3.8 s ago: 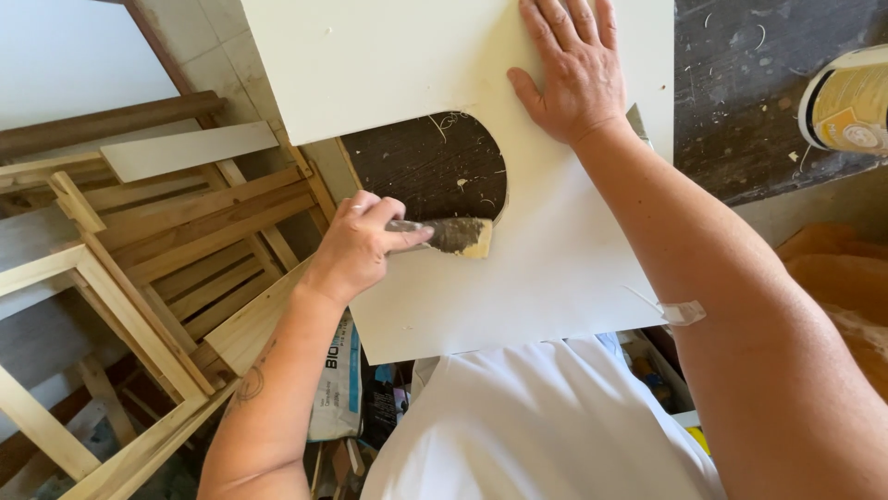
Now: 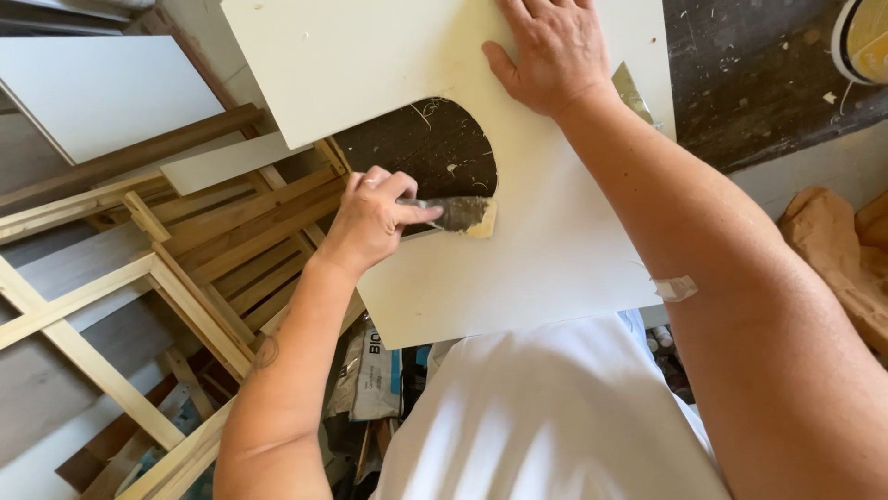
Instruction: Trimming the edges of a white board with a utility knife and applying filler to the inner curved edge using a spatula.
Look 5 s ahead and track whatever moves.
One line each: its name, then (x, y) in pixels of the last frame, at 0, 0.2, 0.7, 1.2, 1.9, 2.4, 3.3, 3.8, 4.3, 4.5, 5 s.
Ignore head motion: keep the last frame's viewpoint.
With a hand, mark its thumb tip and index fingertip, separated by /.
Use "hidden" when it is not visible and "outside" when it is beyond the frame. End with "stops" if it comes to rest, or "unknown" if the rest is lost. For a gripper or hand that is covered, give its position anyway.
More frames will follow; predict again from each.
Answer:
metal putty spatula: (444, 214) (433, 225) (451, 196) (441, 206) (443, 190) (448, 199) (446, 182) (427, 145) (413, 133) (443, 161) (449, 207)
left hand: (405, 211)/(439, 213) (391, 227)/(429, 221) (414, 206)/(445, 194) (401, 214)/(436, 204) (409, 209)/(436, 192) (412, 210)/(445, 199) (406, 197)/(441, 180) (401, 179)/(415, 149) (398, 173)/(404, 142) (417, 189)/(437, 161) (413, 212)/(447, 207)

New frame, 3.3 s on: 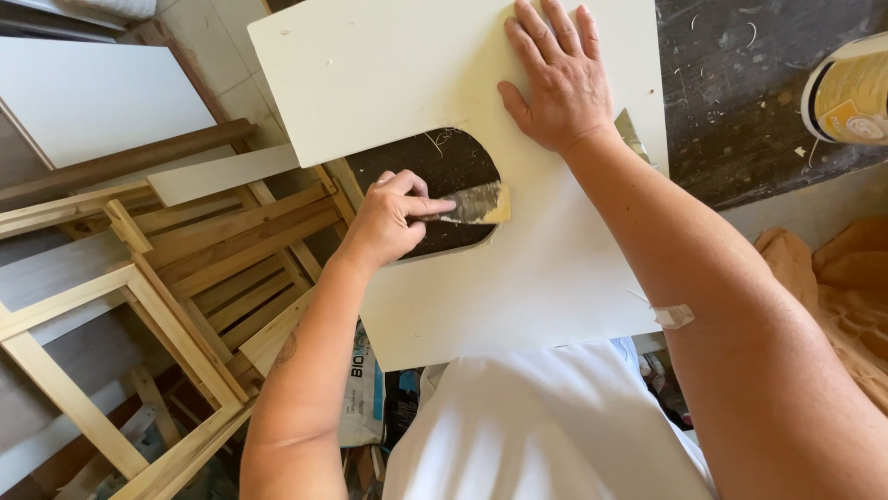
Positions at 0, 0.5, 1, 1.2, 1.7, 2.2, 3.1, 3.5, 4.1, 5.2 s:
metal putty spatula: (457, 207) (440, 171) (427, 159) (454, 187) (457, 231) (447, 221) (447, 221) (450, 224) (452, 240) (449, 231)
left hand: (416, 219)/(452, 204) (413, 202)/(429, 174) (410, 196)/(418, 167) (427, 212)/(449, 186) (420, 234)/(455, 231) (416, 240)/(442, 223) (418, 244)/(444, 221) (421, 245)/(447, 224) (413, 249)/(447, 240) (416, 245)/(447, 234)

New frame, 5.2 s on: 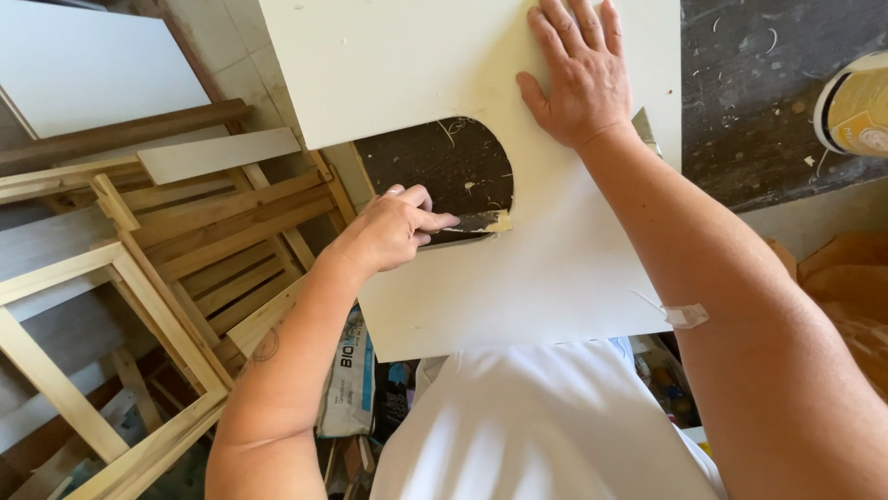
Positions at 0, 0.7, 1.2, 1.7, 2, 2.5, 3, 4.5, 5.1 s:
metal putty spatula: (459, 222) (452, 232) (441, 230) (428, 240) (463, 222) (447, 230) (431, 235) (447, 229) (445, 212)
left hand: (425, 235)/(457, 225) (412, 225)/(447, 229) (401, 219)/(441, 228) (388, 233)/(426, 236) (408, 205)/(462, 216) (390, 213)/(442, 223) (382, 217)/(431, 229) (395, 226)/(443, 229) (405, 225)/(441, 211)

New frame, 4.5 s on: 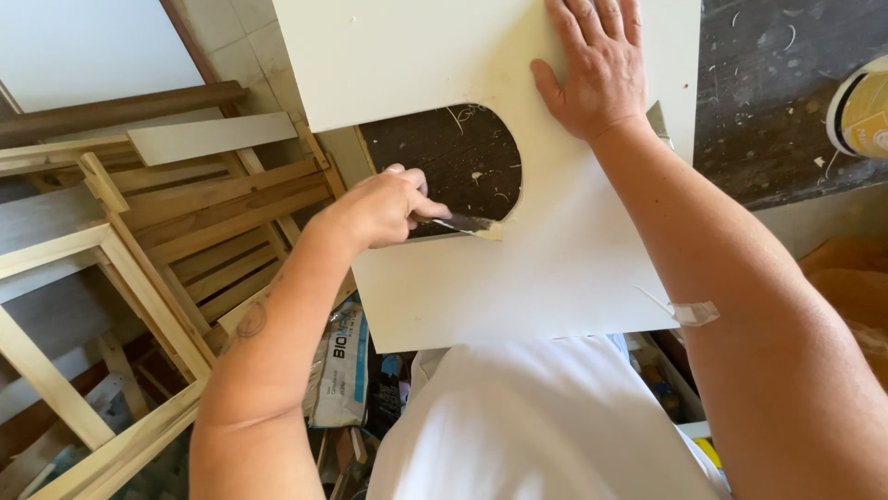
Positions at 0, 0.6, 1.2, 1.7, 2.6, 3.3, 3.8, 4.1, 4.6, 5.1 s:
white board with U-shaped cutout: (541, 154) (541, 154) (541, 154) (541, 154) (541, 154) (541, 154) (541, 154) (541, 154) (541, 154) (543, 127)
metal putty spatula: (454, 219) (453, 202) (461, 215) (453, 230) (449, 228) (503, 134) outside outside outside outside
utility knife: (659, 125) (659, 125) (659, 125) (659, 125) (659, 125) (659, 125) (659, 125) (682, 173) (754, 152) (749, 140)
left hand: (401, 215)/(450, 220) (412, 213)/(449, 201) (419, 224)/(458, 214) (409, 224)/(449, 226) (411, 233)/(449, 226) (525, 167)/(517, 139) outside outside (324, 272)/(317, 272) (354, 262)/(358, 258)
right hand: (536, 61)/outside (535, 62)/outside (535, 62)/outside (536, 62)/outside (535, 62)/outside (547, 143)/(550, 142) (698, 238)/(709, 219) (669, 202)/(683, 181) (725, 168)/(763, 155) (677, 245)/(679, 254)

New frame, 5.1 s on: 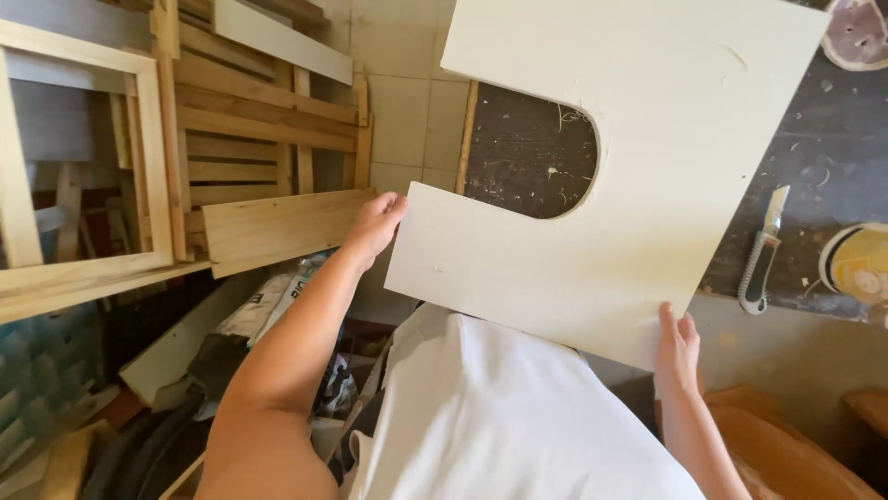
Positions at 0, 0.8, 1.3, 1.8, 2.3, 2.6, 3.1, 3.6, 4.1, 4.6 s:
white board with U-shaped cutout: (620, 164) (669, 219) (641, 263) (679, 283) (613, 269) (616, 279) (609, 159) (607, 97) (600, 148) (585, 182)
right hand: (674, 308)/(668, 319) (646, 268)/(602, 267) (603, 263)/(561, 258) (595, 440)/(583, 393) unknown

